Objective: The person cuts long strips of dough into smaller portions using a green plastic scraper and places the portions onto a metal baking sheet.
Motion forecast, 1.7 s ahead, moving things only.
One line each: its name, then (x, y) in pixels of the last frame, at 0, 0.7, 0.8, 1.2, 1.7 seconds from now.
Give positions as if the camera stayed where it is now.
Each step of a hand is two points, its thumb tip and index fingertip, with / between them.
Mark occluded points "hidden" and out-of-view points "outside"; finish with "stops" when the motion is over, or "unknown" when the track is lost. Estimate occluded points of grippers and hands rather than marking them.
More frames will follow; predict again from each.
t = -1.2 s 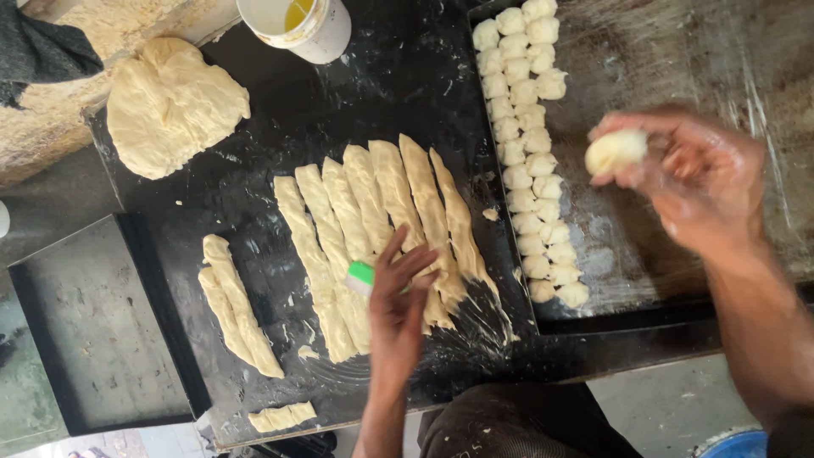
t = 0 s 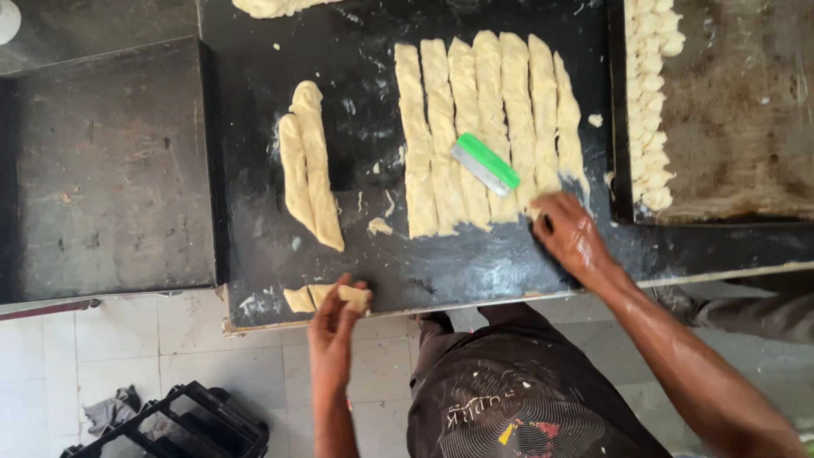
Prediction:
small cut dough piece: (355, 299) (327, 321) (330, 313) (378, 304) (468, 269)
left hand: (353, 305)/(346, 280) (347, 313)/(347, 297) (348, 304)/(347, 290) (394, 291)/(397, 273) (456, 275)/(469, 253)
right hand: (535, 219)/(526, 211) (412, 214)/(404, 195) (373, 234)/(367, 210) (413, 292)/(401, 282) (482, 293)/(466, 270)

